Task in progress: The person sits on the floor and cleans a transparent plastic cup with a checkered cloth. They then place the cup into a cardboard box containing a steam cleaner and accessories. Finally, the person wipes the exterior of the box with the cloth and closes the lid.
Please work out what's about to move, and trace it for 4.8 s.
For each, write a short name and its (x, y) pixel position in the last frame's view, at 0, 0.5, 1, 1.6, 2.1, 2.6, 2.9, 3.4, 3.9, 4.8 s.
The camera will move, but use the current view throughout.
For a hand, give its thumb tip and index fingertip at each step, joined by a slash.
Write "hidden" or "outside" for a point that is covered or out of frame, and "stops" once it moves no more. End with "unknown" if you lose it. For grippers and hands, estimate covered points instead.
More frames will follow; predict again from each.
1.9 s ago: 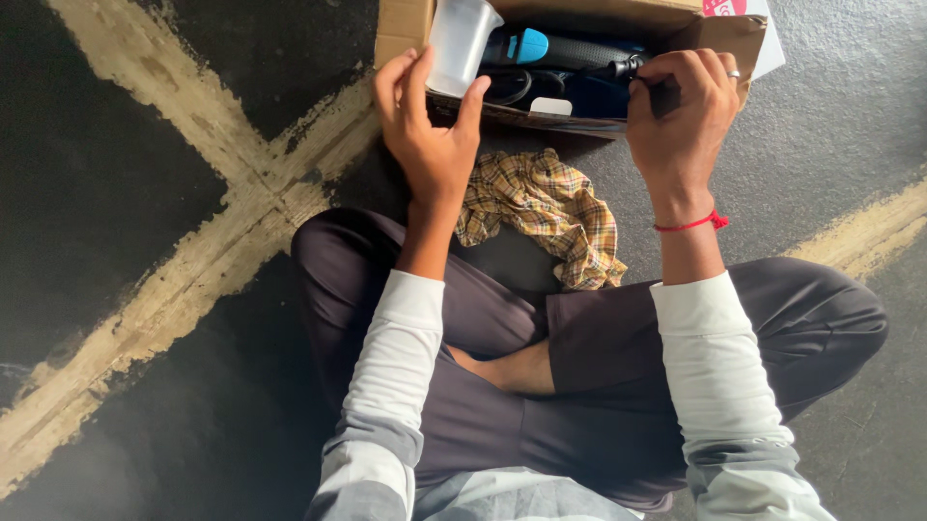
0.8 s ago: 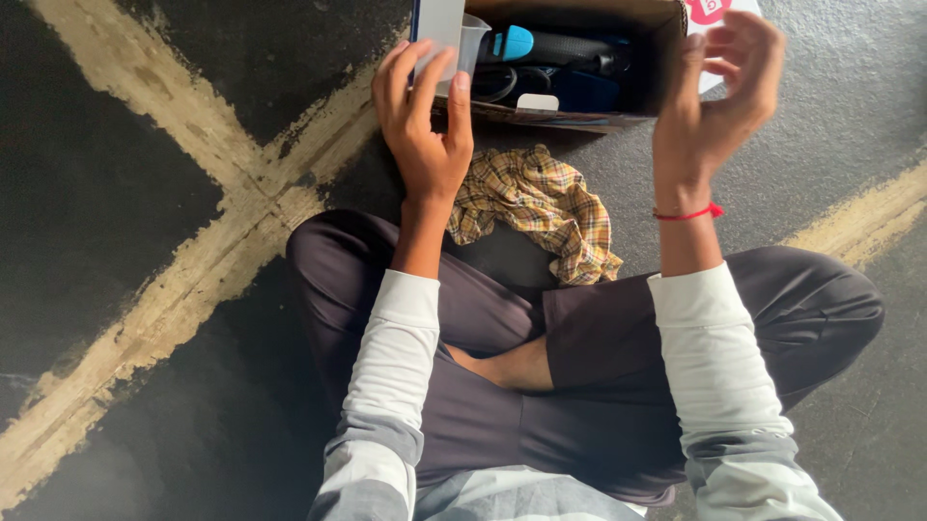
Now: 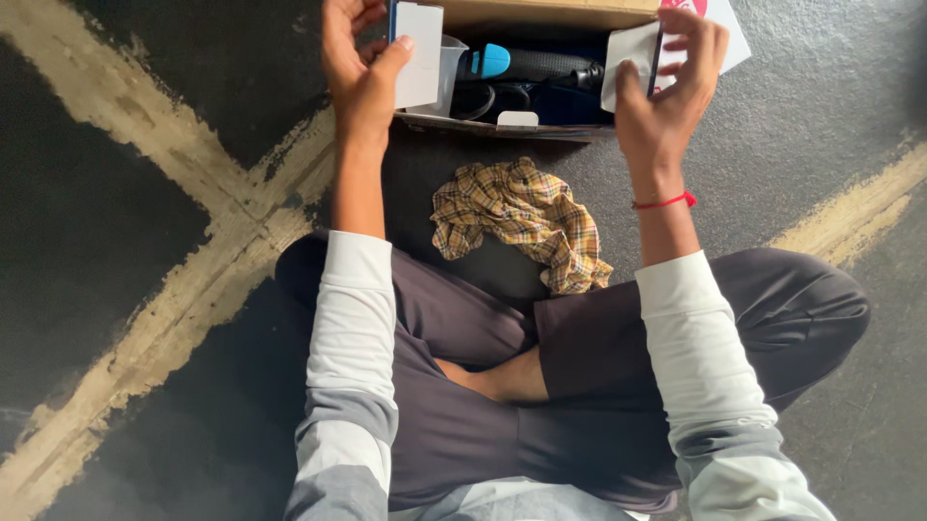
black cardboard iron box: (524, 69) (544, 74) (523, 58) (526, 58) (527, 62) (527, 73) stops
left hand: (407, 43)/outside (421, 38)/outside (378, 64)/(380, 36) (508, 143)/(501, 119) (514, 141)/(503, 125) (522, 138)/(515, 122) (522, 138)/(514, 108) (519, 140)/(514, 113) (518, 138)/(513, 112) (512, 137)/(511, 112)
right hand: (633, 69)/(659, 26) (709, 32)/outside (633, 59)/(656, 27) (628, 103)/(638, 87) (629, 105)/(643, 87) (629, 123)/(636, 99) (626, 127)/(634, 112) (624, 128)/(626, 116) (558, 145)/(560, 131) (540, 138)/(535, 124)

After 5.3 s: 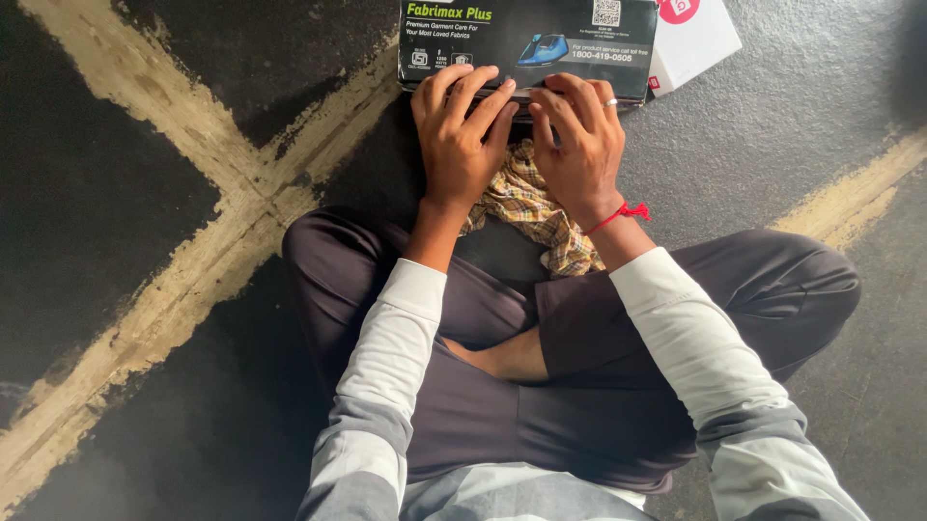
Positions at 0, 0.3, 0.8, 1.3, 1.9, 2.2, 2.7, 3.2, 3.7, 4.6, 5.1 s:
black cardboard iron box: (526, 52) (524, 50) (523, 45) (523, 42) (523, 42) (523, 42) (523, 42) (513, 62) (494, 64) (489, 83) (493, 73)
yellow checkered cloth: (526, 203) (526, 203) (526, 203) (526, 203) (517, 198) (519, 210) (716, 109) (638, 61) (567, 84) (564, 133) (572, 114)
left hand: (513, 105)/(511, 85) (512, 100)/(509, 88) (511, 95)/(508, 82) (500, 106)/(501, 97) (497, 183)/(484, 136) (504, 179)/(508, 151) (507, 135)/(503, 128) (515, 140)/(455, 99) (518, 129)/(413, 83) (462, 99)/(403, 57) (499, 112)/(410, 63)
right hand: (538, 106)/(536, 86) (538, 105)/(530, 89) (533, 99)/(531, 87) (631, 47)/(620, 43) (523, 241)/(532, 166) (538, 192)/(520, 162) (749, 45)/outside (643, 11)/(626, 23) (563, 96)/(557, 91) (521, 181)/(529, 78) (533, 121)/(550, 85)

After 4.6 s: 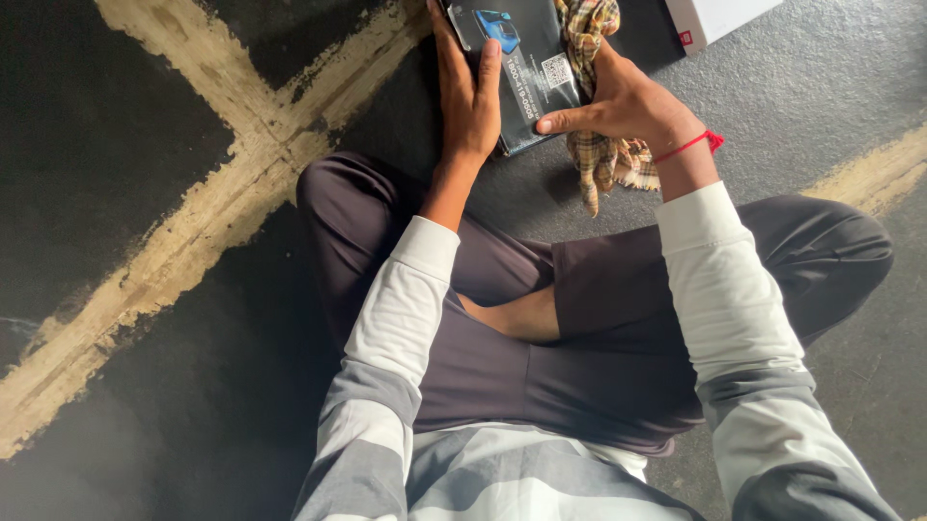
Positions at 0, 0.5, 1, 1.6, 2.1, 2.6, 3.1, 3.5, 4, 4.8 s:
black cardboard iron box: (514, 43) (518, 34) (497, 18) (508, 9) (506, 18) (512, 25) (507, 4) (506, 20) (501, 10) (505, 18)
yellow checkered cloth: (594, 75) (603, 57) (514, 50) (520, 44) outside outside (604, 67) outside (515, 49) outside
left hand: (490, 48)/(433, 5) (527, 63)/(438, 13) (494, 59)/(447, 19) (474, 50)/outside (495, 56)/(452, 0) (493, 62)/(459, 15) (492, 41)/outside (485, 61)/(447, 2) (479, 62)/(456, 13) (488, 52)/(457, 13)
right hand: (544, 134)/(557, 32) (560, 72)/(577, 41) (512, 109)/(515, 43) (533, 93)/(536, 39) outside outside (634, 59)/(611, 20) outside (531, 102)/(524, 33) outside

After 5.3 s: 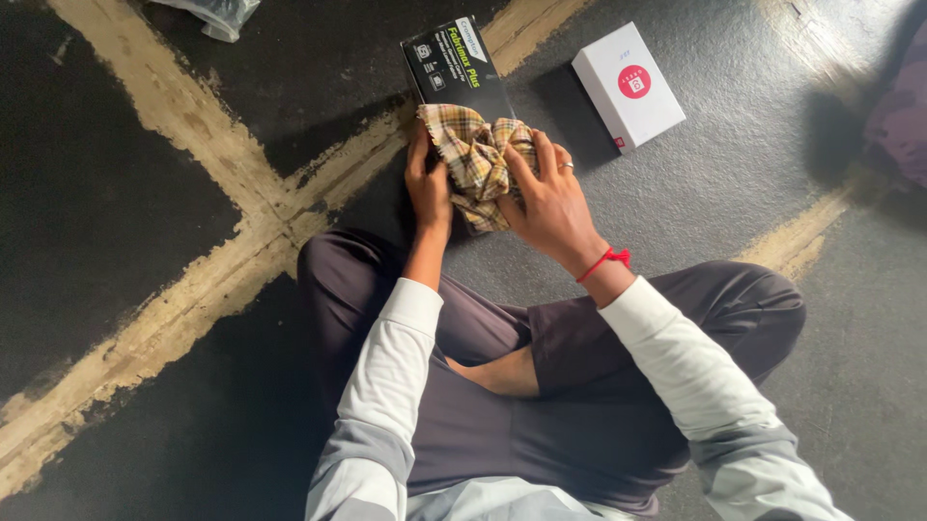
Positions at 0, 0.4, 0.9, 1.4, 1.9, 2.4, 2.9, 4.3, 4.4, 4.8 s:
black cardboard iron box: (472, 122) (465, 119) (464, 128) (475, 126) (493, 116) (503, 110) (481, 118) stops
yellow checkered cloth: (485, 159) (469, 158) (432, 76) (489, 99) (522, 138) (530, 125) (482, 146) (519, 117) (514, 137) (481, 165)
left hand: (443, 156)/(428, 117) (430, 138)/(429, 117) (440, 145)/(427, 123) (450, 141)/(424, 109) (510, 168)/(438, 109) (513, 162)/(451, 105) (482, 165)/(420, 118) (472, 137)/(417, 117) (469, 134)/(417, 114) (460, 149)/(418, 116)
right hand: (504, 198)/(507, 148) (483, 194)/(476, 140) (450, 103)/(449, 50) (508, 131)/(516, 98) (531, 159)/(522, 150) (535, 160)/(541, 138) (496, 177)/(499, 135) (530, 151)/(531, 132) (524, 173)/(527, 148) (489, 204)/(489, 149)

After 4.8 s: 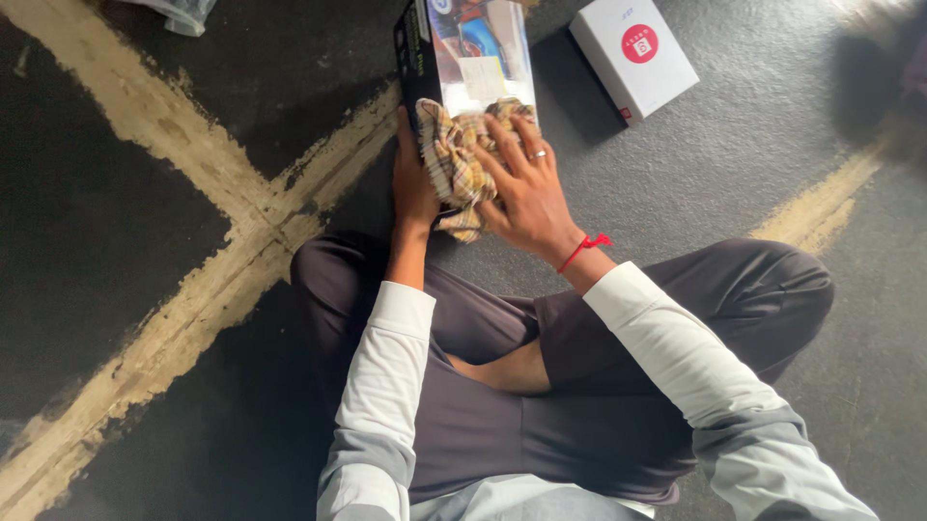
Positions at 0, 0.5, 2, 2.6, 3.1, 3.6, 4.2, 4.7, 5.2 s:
black cardboard iron box: (471, 101) (464, 109) (468, 111) (501, 112) (499, 119) (513, 113) (503, 101) (517, 100) (515, 105)
yellow checkered cloth: (469, 159) (489, 125) (479, 138) (559, 89) (549, 118) (557, 112) (546, 83) (570, 80) (662, 59)
left hand: (446, 139)/(397, 106) (450, 132)/(394, 110) (466, 147)/(400, 109) (508, 149)/(452, 96) (499, 142)/(448, 93) (504, 141)/(465, 89) (555, 191)/(496, 131) (467, 105)/(543, 13) (472, 129)/(563, 40)
right hand: (481, 201)/(476, 142) (499, 163)/(504, 110) (488, 175)/(494, 120) (558, 120)/(549, 110) (531, 142)/(534, 114) (533, 142)/(541, 123) (565, 116)/(562, 94) (578, 110)/(576, 91) (653, 77)/(653, 66)

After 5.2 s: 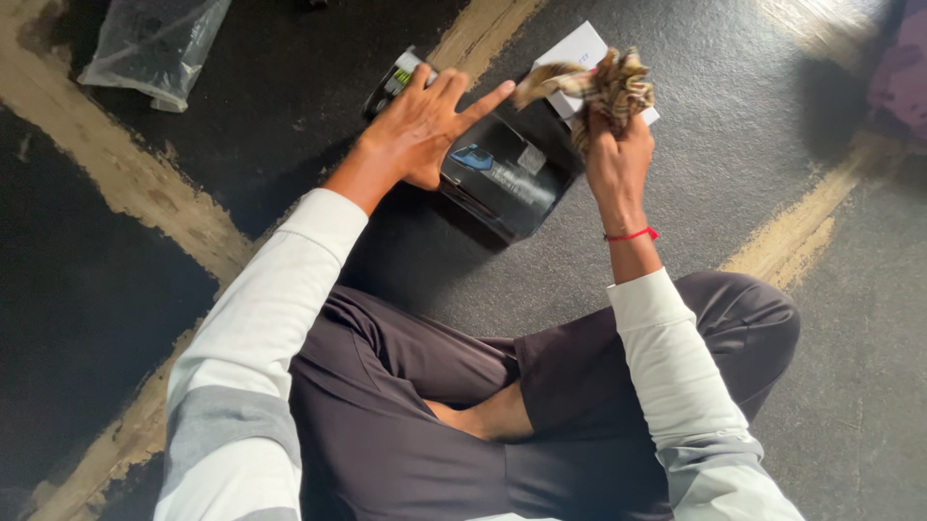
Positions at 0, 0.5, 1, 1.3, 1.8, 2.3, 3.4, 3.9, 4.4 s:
black cardboard iron box: (471, 145) (449, 159) (445, 163) (433, 162) (419, 157) (422, 156) (413, 157) (419, 152) (422, 159)
yellow checkered cloth: (605, 90) (562, 85) (494, 119) (496, 115) (459, 155) (477, 124) (460, 132) (369, 224) (509, 126)
left hand: (435, 170)/(505, 84) (453, 202)/(403, 120) (445, 209)/(388, 117) (417, 212)/(375, 163) (384, 183)/(356, 153) (342, 173)/(351, 151) (303, 175)/(318, 142) (312, 178)/(330, 147) (334, 177)/(348, 149)
right hand: (598, 108)/(599, 96) (558, 114)/(562, 92) (511, 163)/(515, 105) (515, 159)/(517, 101) (467, 205)/(458, 151) (492, 167)/(503, 126) (472, 179)/(489, 126) (395, 259)/(376, 224) (508, 152)/(531, 117)

